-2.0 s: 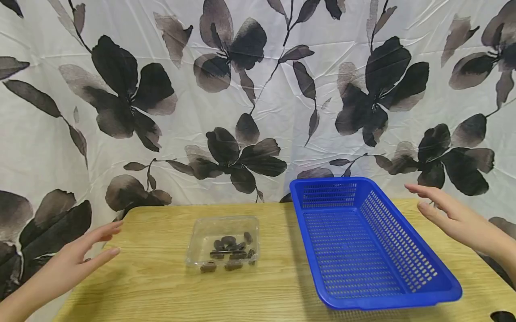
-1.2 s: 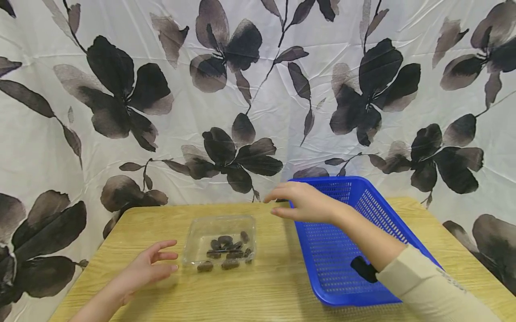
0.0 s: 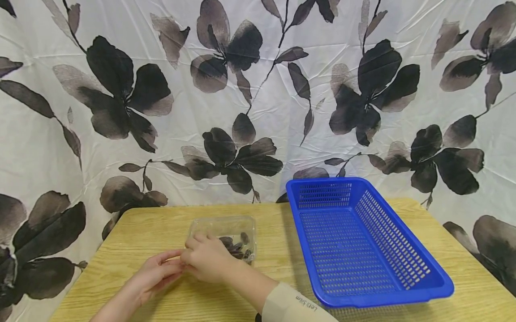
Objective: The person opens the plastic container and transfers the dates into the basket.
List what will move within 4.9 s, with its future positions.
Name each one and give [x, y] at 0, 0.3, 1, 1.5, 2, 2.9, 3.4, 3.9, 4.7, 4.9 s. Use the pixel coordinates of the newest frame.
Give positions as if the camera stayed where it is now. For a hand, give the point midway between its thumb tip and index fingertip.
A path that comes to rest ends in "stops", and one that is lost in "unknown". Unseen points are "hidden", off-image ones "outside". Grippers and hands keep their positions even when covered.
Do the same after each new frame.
left hand: [180, 258] [181, 257] [180, 258] [180, 258] [180, 258] [179, 258] [179, 258] [192, 274] [228, 260] [228, 259]
right hand: [179, 263] [180, 261] [180, 259] [181, 260] [180, 260] [179, 251] [177, 258] [223, 249] [230, 251] [230, 251]

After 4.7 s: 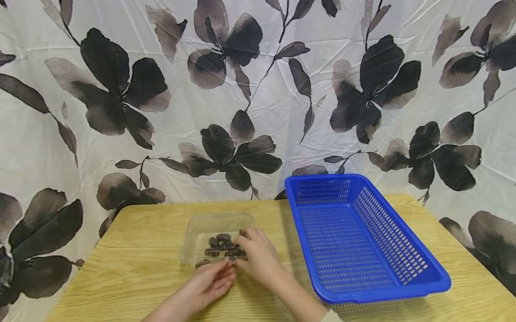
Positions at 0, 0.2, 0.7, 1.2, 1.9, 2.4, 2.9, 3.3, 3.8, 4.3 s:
left hand: [226, 259] [226, 257] [226, 258] [226, 258] [227, 256] [202, 260] [180, 249] stops
right hand: [228, 250] [228, 249] [226, 249] [227, 249] [225, 239] [229, 220] [236, 202] [244, 199] [234, 221] [230, 237]

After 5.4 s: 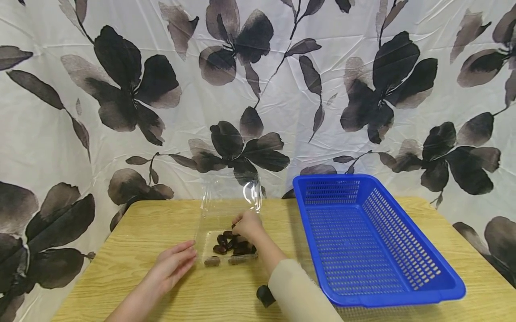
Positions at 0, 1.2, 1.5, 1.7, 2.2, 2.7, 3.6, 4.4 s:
dark brown date: [235, 226] [231, 201] [240, 197] [249, 194] [280, 189] [313, 195] [329, 217] [321, 237]
right hand: [226, 227] [223, 196] [234, 192] [242, 190] [272, 185] [304, 191] [319, 214] [313, 196]

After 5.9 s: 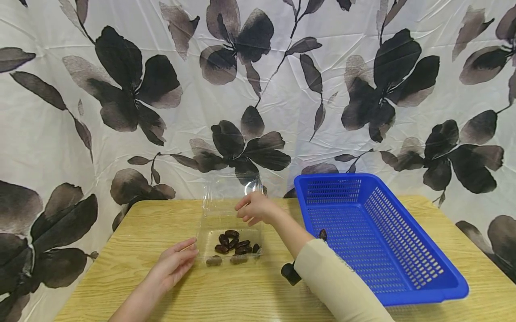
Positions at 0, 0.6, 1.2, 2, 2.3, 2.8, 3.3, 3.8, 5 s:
dark brown date: [231, 233] [231, 233] [228, 231] [222, 228] [220, 224] [222, 214] [238, 195] [261, 189] [323, 201]
right hand: [230, 212] [224, 229] [223, 231] [213, 226] [210, 219] [213, 208] [231, 188] [253, 183] [311, 195]

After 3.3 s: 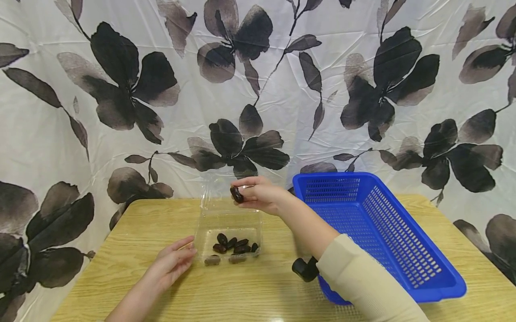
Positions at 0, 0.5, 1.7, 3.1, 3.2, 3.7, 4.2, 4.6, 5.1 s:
dark brown date: [236, 194] [259, 189] [321, 201] [333, 237] stops
right hand: [229, 188] [251, 182] [310, 194] [317, 205] [313, 199] [289, 186] [267, 183] [251, 187] [232, 200]

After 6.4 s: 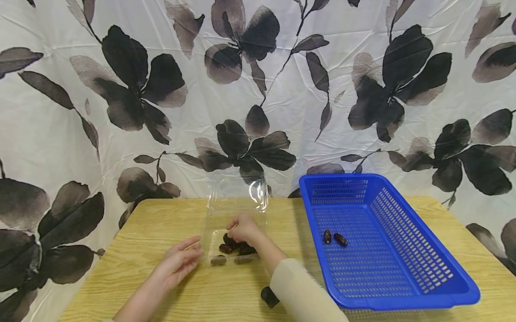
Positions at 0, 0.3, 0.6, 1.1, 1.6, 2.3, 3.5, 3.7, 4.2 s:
dark brown date: [228, 239] [226, 238] [225, 237] [229, 229] [227, 217] [237, 208] [293, 199] [302, 200] [316, 206]
right hand: [221, 232] [225, 237] [219, 237] [220, 228] [219, 215] [229, 204] [285, 194] [293, 196] [307, 201]

